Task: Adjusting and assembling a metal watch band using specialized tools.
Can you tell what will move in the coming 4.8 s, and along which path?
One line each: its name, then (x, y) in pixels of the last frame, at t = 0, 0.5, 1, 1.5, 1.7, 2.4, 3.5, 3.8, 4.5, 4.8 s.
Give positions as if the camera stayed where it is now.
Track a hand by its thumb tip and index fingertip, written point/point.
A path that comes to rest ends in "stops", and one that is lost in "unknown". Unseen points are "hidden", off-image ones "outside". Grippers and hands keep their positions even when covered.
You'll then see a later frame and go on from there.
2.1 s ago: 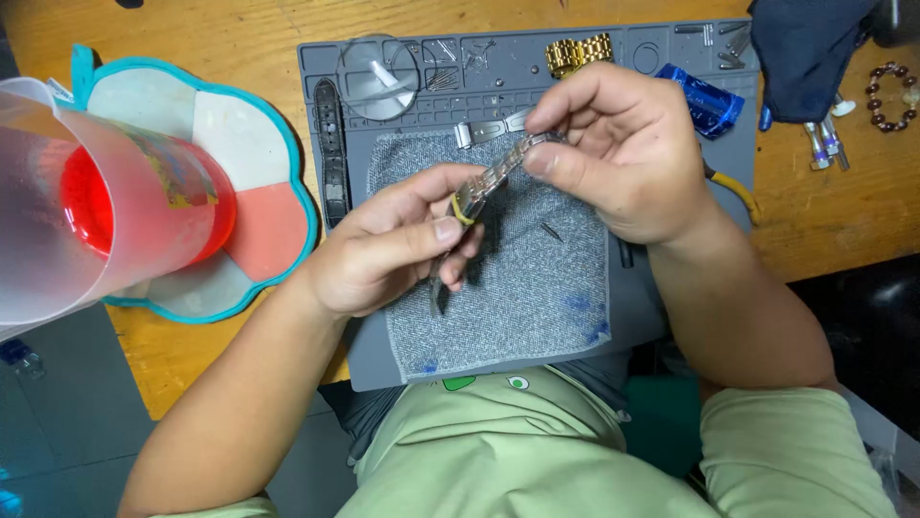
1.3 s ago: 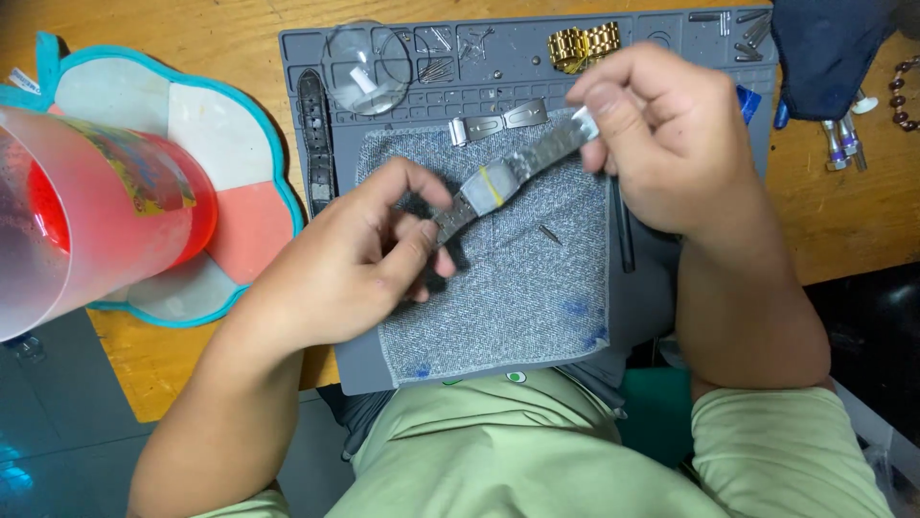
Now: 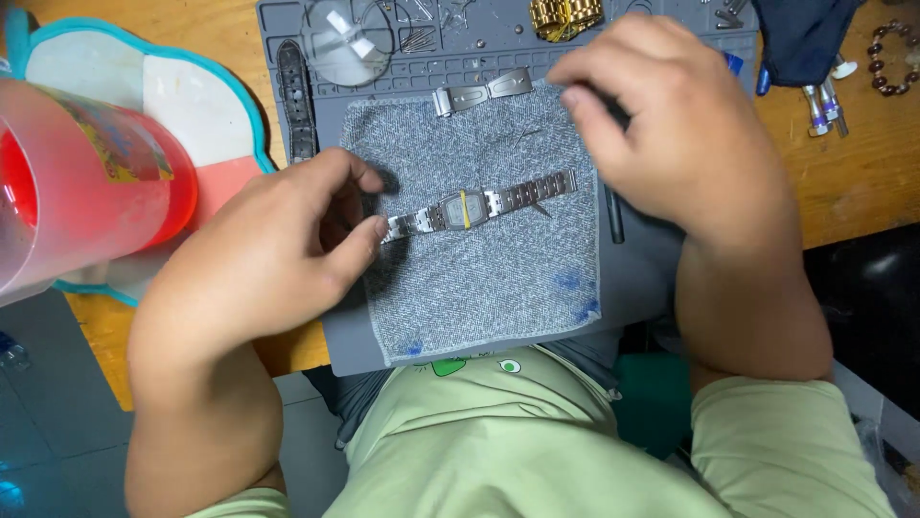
silver folding watch clasp: (483, 92) (450, 93) (575, 129) (613, 102) (616, 92) (622, 94) (492, 144) (466, 120) (491, 217) hidden
dark navy polishing cloth: (802, 37) (802, 37) (802, 37) (802, 37) (802, 37) (802, 37) (802, 37) outside (695, 240) (442, 179)
left hand: (367, 237)/(370, 194) (341, 270)/(348, 247) (416, 162)/(411, 141) (417, 132)/(403, 132) (411, 124)/(393, 122) (447, 75)/(439, 61) (478, 149)/(507, 177) (455, 127)/(483, 158) (482, 211)/(523, 222) (460, 200)/(485, 215)
right hand: (573, 97)/(559, 73) (467, 85)/(457, 73) (579, 122)/(584, 93) (622, 85)/(636, 53) (627, 74)/(642, 44) (627, 80)/(642, 49) (888, 16)/outside outside (814, 284)/(771, 168) (490, 229)/(476, 165)

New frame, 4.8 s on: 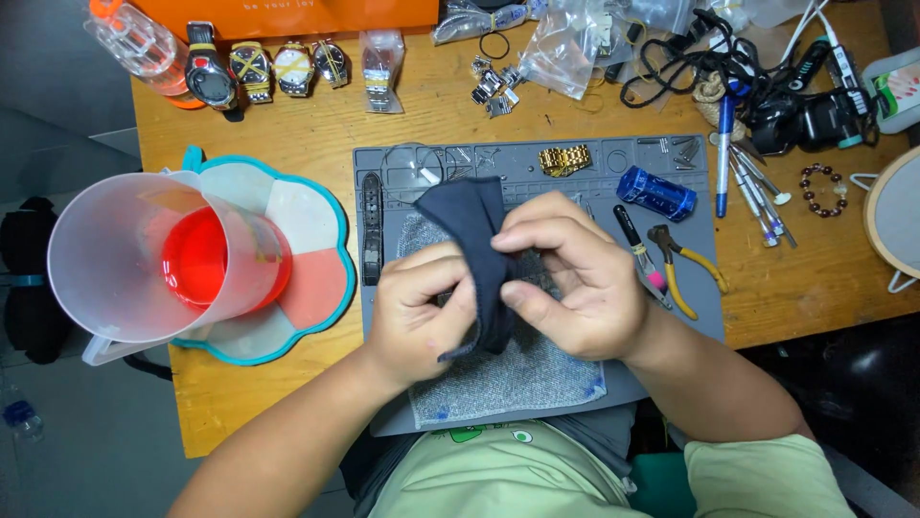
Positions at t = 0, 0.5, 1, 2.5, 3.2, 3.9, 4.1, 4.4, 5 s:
dark navy polishing cloth: (474, 259) (532, 252) (558, 282) (524, 280) (512, 283) (531, 295) (536, 290) (515, 304) (506, 295)
left hand: (486, 271)/(502, 282) (508, 298)/(502, 289) (503, 312)/(502, 318) (464, 270)/(481, 267) (476, 295)/(478, 246) (480, 344)/(498, 263) (488, 316)/(481, 253) (471, 302)/(474, 262) (480, 292)/(472, 243)
right hand: (506, 287)/(496, 250) (570, 206)/(532, 226) (568, 209)/(544, 246) (537, 228)/(513, 244) (505, 245)/(505, 266) (513, 271)/(520, 306) (522, 262)/(508, 293) (498, 271)/(489, 293) (502, 265)/(506, 299)

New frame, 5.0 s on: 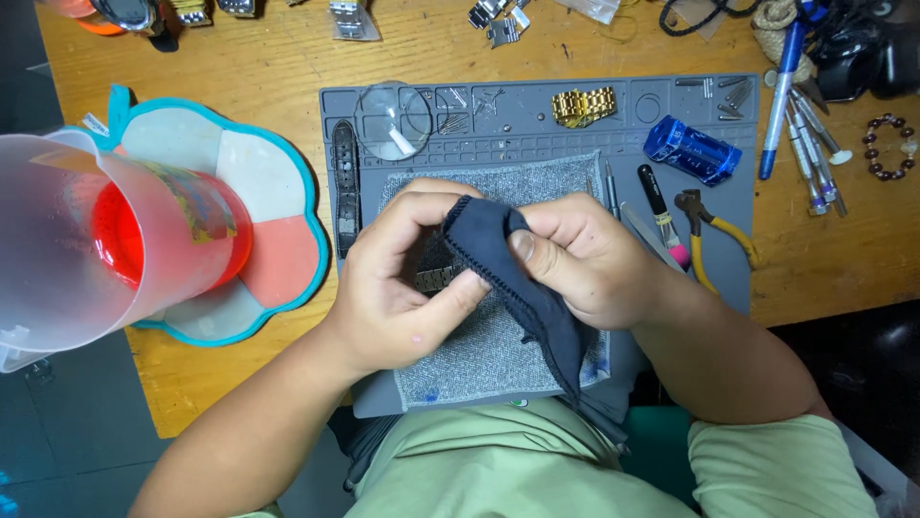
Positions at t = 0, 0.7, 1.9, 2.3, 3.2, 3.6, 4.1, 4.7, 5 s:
silver folding watch clasp: hidden hidden (467, 276) (471, 248) (486, 215) (469, 218) (484, 230) (463, 227) (468, 224)
dark navy polishing cloth: (517, 281) (527, 292) (553, 253) (668, 195) (767, 176) stops
left hand: (486, 276)/(478, 217) (491, 282)/(501, 239) (481, 287)/(469, 254) (460, 281)/(444, 232) (485, 253)/(482, 201) (476, 243)/(471, 204) (464, 255)/(468, 224) (413, 258)/(407, 226) (377, 303)/(364, 275)
right hand: (513, 243)/(516, 281) (512, 272)/(488, 262) (550, 231)/(560, 223) (713, 153)/(676, 120) (541, 208)/(519, 173) (547, 202)/(534, 191) (532, 220)/(529, 214) (528, 208)/(526, 203) (531, 193)/(524, 185)

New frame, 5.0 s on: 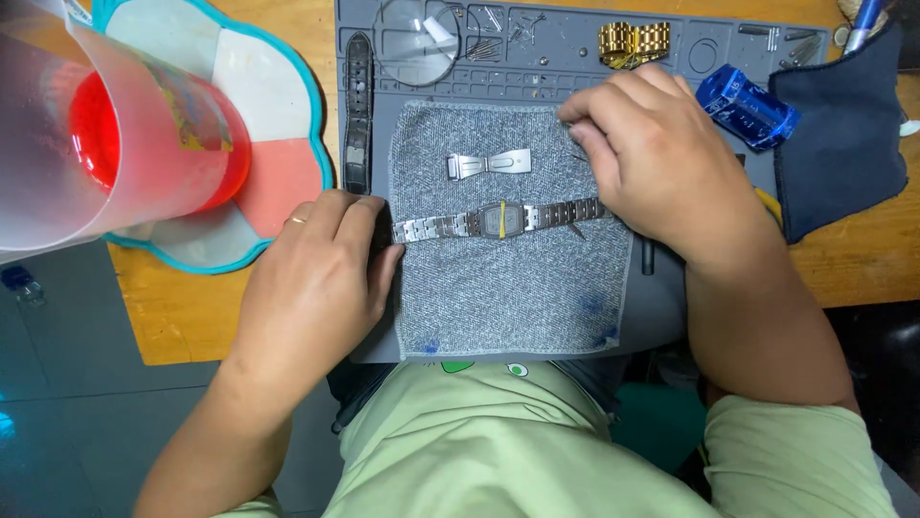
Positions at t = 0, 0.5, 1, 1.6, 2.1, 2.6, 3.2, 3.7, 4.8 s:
silver metal-band watch with yellow stripe: (502, 219) (506, 213) (521, 235) (510, 224) (508, 223) (506, 223) (504, 222) (497, 219) hidden
left hand: (390, 244)/(377, 211) (409, 252)/(417, 220) (506, 266)/(524, 236) (507, 241)/(508, 208) (505, 241)/(504, 196) (506, 240)/(506, 193) (507, 242)/(507, 187) (375, 480)/(385, 435) (739, 392)/(745, 348)
right hand: (580, 127)/(574, 116) (669, 113)/(663, 95) (556, 193)/(547, 167) (535, 201)/(530, 182) (534, 203)/(525, 181) (533, 208)/(526, 186) (535, 221)/(525, 207) (533, 224)/(520, 202) (527, 218)/(519, 220)

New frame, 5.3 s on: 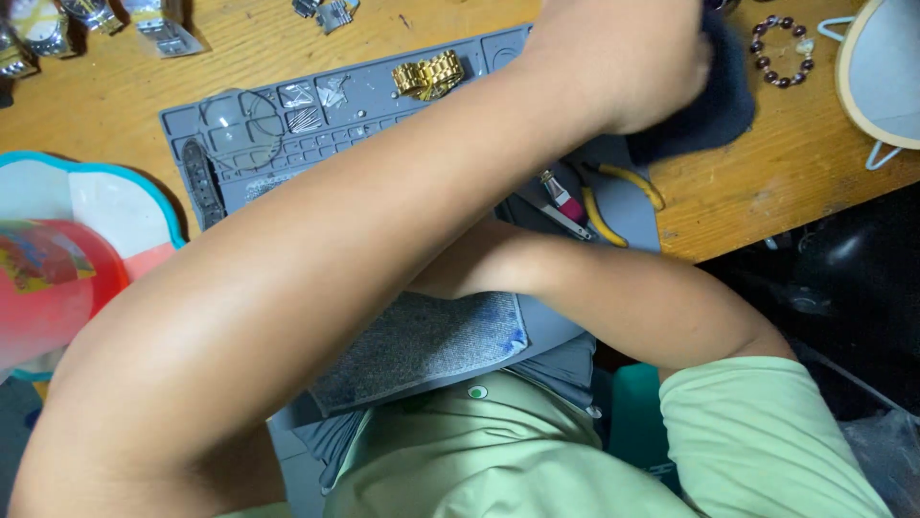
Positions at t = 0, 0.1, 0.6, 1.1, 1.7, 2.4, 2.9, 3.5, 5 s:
silver metal-band watch with yellow stripe: hidden hidden (375, 225) (383, 234) (377, 234) (369, 229) (367, 227) (374, 222) (400, 191)
silver folding watch clasp: (380, 175) (380, 175) (380, 175) (380, 175) (380, 175) (380, 175) (380, 175) (380, 175) (373, 148)
dark navy polishing cloth: (712, 104) (791, 11) (173, 412) (304, 250) (291, 295) (183, 199) (249, 233) (219, 246) (219, 246)
left hand: (685, 34)/(667, 36) (577, 49)/(567, 50) (128, 399)/(93, 389) (267, 273)/(274, 262) (248, 321)/(248, 324) (208, 244)/(167, 211) (252, 260)/(254, 250) (326, 249)/(289, 188) (395, 219)/(380, 205)
right hand: (466, 194)/(459, 189) (465, 201)/(457, 192) (408, 223)/(397, 205) (417, 225)/(400, 205) (409, 226)/(391, 205) (401, 227)/(389, 212) (403, 220)/(384, 199) (408, 215)/(392, 200) (411, 159)/(385, 124)

